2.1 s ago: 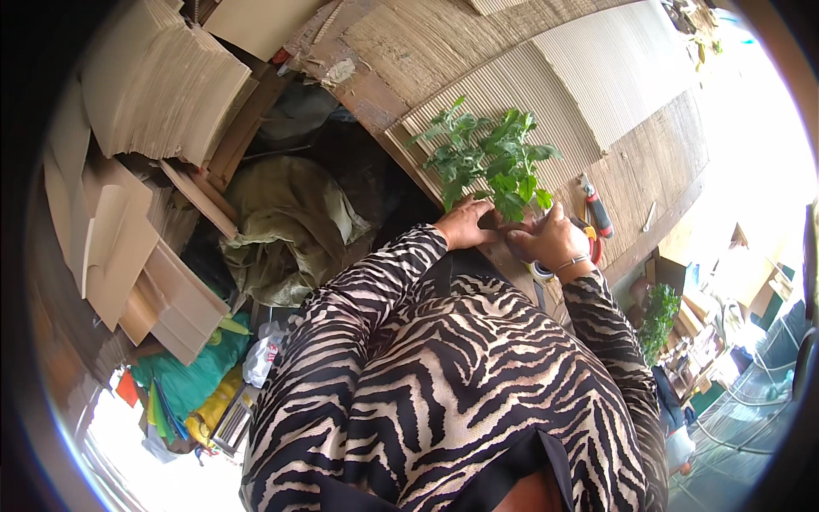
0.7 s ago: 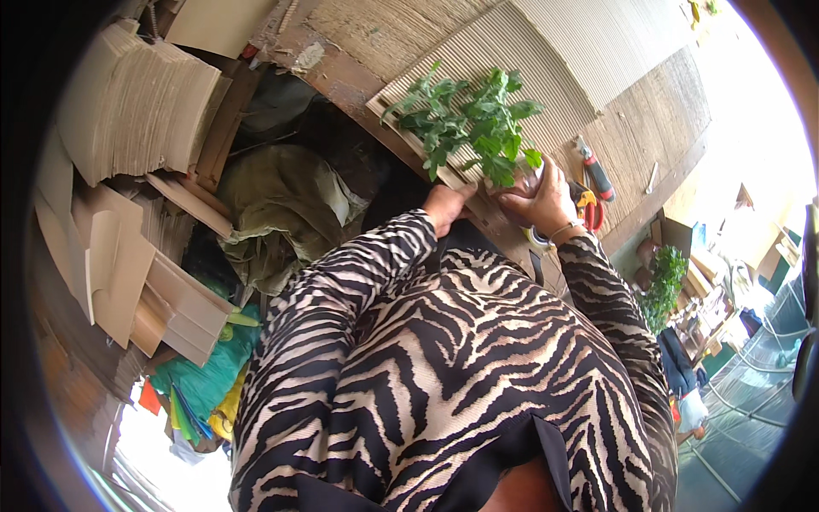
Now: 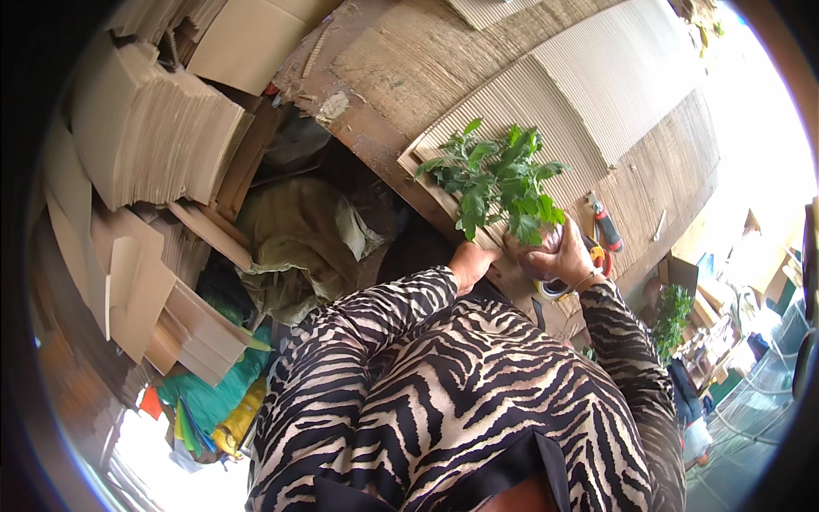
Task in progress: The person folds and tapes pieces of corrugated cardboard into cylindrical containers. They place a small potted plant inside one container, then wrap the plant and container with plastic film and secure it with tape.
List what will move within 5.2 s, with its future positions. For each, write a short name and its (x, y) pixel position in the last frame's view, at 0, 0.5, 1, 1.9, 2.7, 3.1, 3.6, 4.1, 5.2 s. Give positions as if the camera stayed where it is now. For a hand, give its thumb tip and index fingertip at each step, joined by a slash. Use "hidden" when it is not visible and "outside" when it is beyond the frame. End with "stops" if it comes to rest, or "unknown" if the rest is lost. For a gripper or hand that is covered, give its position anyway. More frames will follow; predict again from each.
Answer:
small potted plant: (512, 192) (510, 187) (511, 190) (494, 199) (499, 188) (494, 166) (510, 191) (518, 131) hidden
corrugated cardboard wrapping sheet: (514, 122) (534, 137) (515, 135) (501, 133) (539, 150) (542, 150) (544, 150) (507, 154) (537, 150)
left hand: (499, 251)/(502, 252) (500, 231)/(504, 235) (481, 223)/(488, 226) (474, 235)/(477, 234) (498, 250)/(501, 252) (543, 221)/(541, 208) (515, 178)/(497, 166) (534, 217)/(568, 197) (566, 146)/(521, 130)
right hand: (529, 258)/(556, 209) (529, 250)/(548, 202) (532, 254)/(553, 204) (518, 263)/(549, 218) (506, 254)/(543, 222) (499, 254)/(537, 223) (520, 245)/(553, 202) (533, 221)/(540, 186) (547, 224)/(584, 183)

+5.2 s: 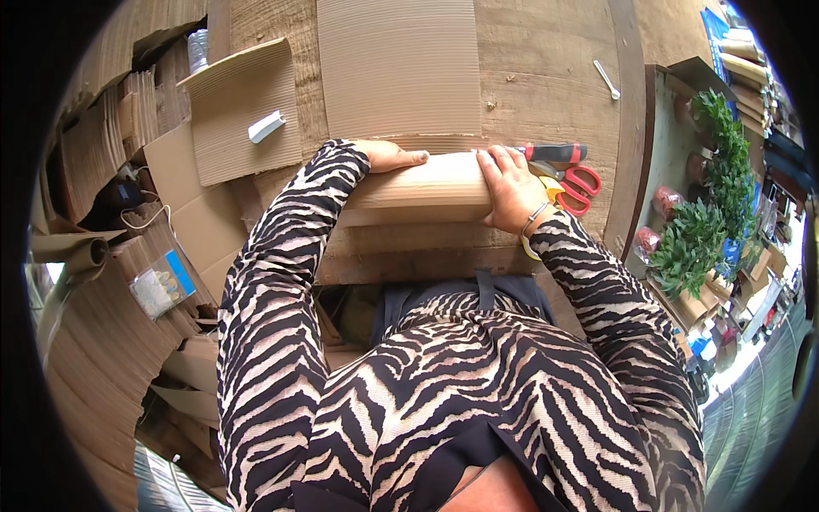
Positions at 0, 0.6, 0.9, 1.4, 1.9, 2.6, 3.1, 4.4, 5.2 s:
small potted plant: hidden (371, 147) (505, 179) (371, 148) hidden hidden hidden (498, 138) hidden
corrugated cardboard wrapping sheet: (416, 186) (398, 180) (397, 182) (393, 180) (413, 184) (400, 178) (413, 170) (406, 131) (387, 159)
red and black utility knife: (553, 152) (553, 152) (538, 153) (596, 126) stops
left hand: (432, 154)/(407, 164) (474, 218)/(474, 147) (470, 218)/(470, 148) (474, 215)/(474, 150) (406, 160)/(389, 155) (469, 209)/(469, 150) (471, 188)/(462, 149) (461, 159)/(455, 111) (474, 186)/(470, 134)
right hand: (488, 215)/(482, 152) (488, 211)/(480, 145) (545, 167)/(542, 139) (490, 221)/(482, 144) (481, 212)/(474, 147) (485, 216)/(481, 155) (491, 195)/(479, 131) (497, 168)/(485, 98) (490, 198)/(485, 127)

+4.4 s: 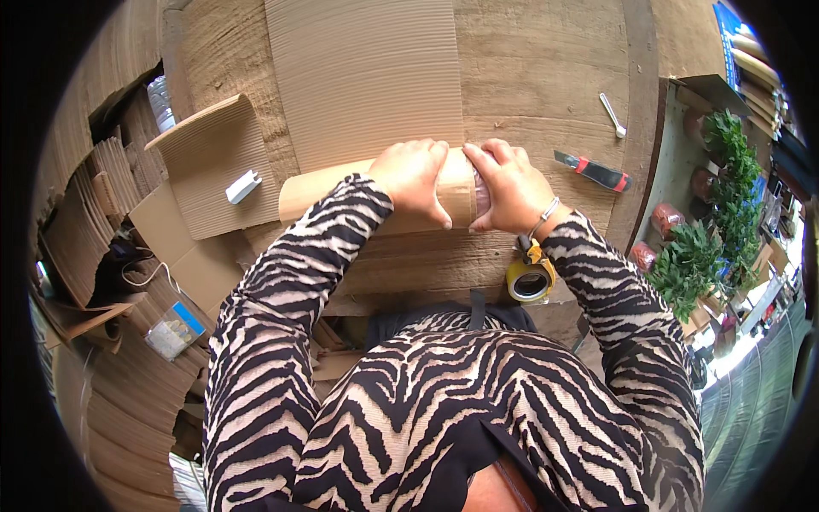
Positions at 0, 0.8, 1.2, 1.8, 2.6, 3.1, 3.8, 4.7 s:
small potted plant: (482, 192) hidden hidden hidden (472, 230) (471, 232) (479, 231) (481, 250)
corrugated cardboard wrapping sheet: (384, 189) (370, 203) (403, 175) (407, 192) (369, 238) (369, 240) (372, 230) (370, 230)
red and black utility knife: (595, 172) (595, 172) (595, 172) (595, 172) (595, 172) (595, 165) (446, 168) (329, 210)
left hand: (443, 218)/(437, 158) (458, 237)/(456, 176) (487, 208)/(483, 193) (489, 226)/(484, 207) (441, 253)/(436, 206) (439, 253)/(435, 206) (448, 253)/(443, 208) (448, 250)/(453, 242)
right hand: (481, 225)/(469, 147) (475, 249)/(470, 175) (491, 242)/(485, 168) (487, 259)/(484, 193) (567, 222)/(574, 205) (588, 188)/(600, 173) (457, 180)/(441, 153) (343, 204)/(320, 195)

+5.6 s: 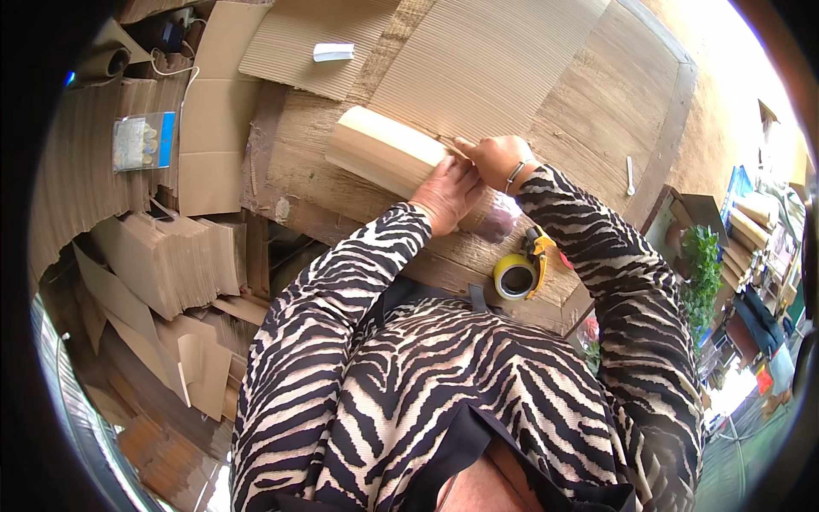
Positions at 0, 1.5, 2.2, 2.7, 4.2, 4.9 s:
small potted plant: (496, 218) (496, 216) (488, 218) (482, 220) (478, 236) (482, 243)
corrugated cardboard wrapping sheet: (403, 160) (407, 164) (400, 180) (387, 209) (384, 236) (384, 239)
red and black utility knife: (456, 148) (590, 157) stops
yellow tape dispenser: (522, 268) (522, 268) (522, 268) (522, 268) (522, 268) (527, 295)
left hand: (461, 213)/(485, 176) (468, 216)/(488, 176) (477, 175)/(478, 169) (458, 202)/(457, 197) (444, 260)/(458, 223) (447, 263)/(460, 230)
right hand: (477, 167)/(460, 143) (488, 209)/(510, 164) (458, 243)/(485, 193) (461, 248)/(462, 221) (496, 258)/(525, 235) (529, 309)/(546, 265)

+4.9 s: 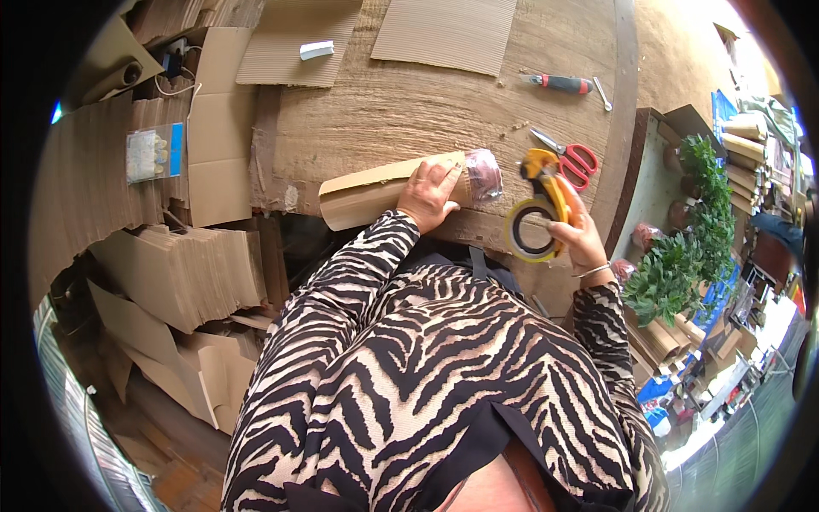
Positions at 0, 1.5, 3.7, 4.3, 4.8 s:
small potted plant: (484, 177) (487, 167) (475, 124) (470, 108) (461, 79)
corrugated cardboard wrapping sheet: (390, 192) (388, 185) (395, 155) (392, 132) (365, 90)
yellow tape dispenser: (540, 209) (478, 221) (452, 159) (462, 173) (458, 138)
left hand: (456, 207)/(460, 167) (456, 200)/(460, 167) (426, 149)/(441, 99) (425, 132)/(444, 85) (436, 109)/(439, 55)
right hand: (546, 222)/(551, 180) (476, 245)/(493, 203) (451, 199)/(466, 157) (462, 205)/(473, 167) (460, 177)/(471, 132)

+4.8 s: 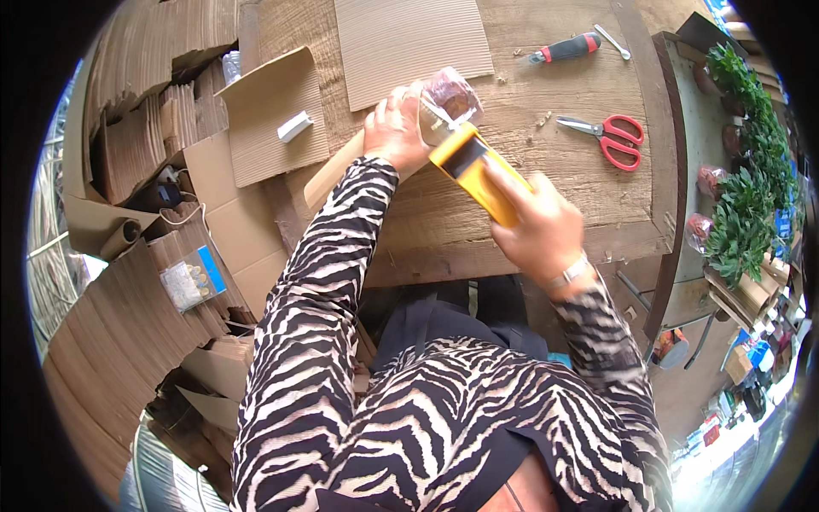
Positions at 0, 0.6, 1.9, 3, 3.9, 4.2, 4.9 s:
small potted plant: (453, 97) (478, 142) (396, 103) (432, 158) (396, 124) (393, 113) (353, 105)
corrugated cardboard wrapping sheet: (358, 156) (404, 216) (317, 179) (363, 232) (361, 200) (364, 181) (334, 195)
yellow tape dispenser: (479, 173) (508, 216) (427, 170) (446, 222) (462, 209) (424, 158) (532, 227)
left hand: (443, 141)/(415, 81) (439, 181)/(455, 141) (393, 153)/(353, 97) (427, 201)/(387, 149) (393, 173)/(361, 113) (386, 162)/(365, 105) (298, 227)/(293, 206)
right hand: (497, 221)/(488, 169) (525, 249)/(515, 211) (447, 210)/(430, 167) (472, 259)/(450, 222) (482, 242)/(462, 207) (442, 176)/(429, 151) (543, 249)/(532, 208)

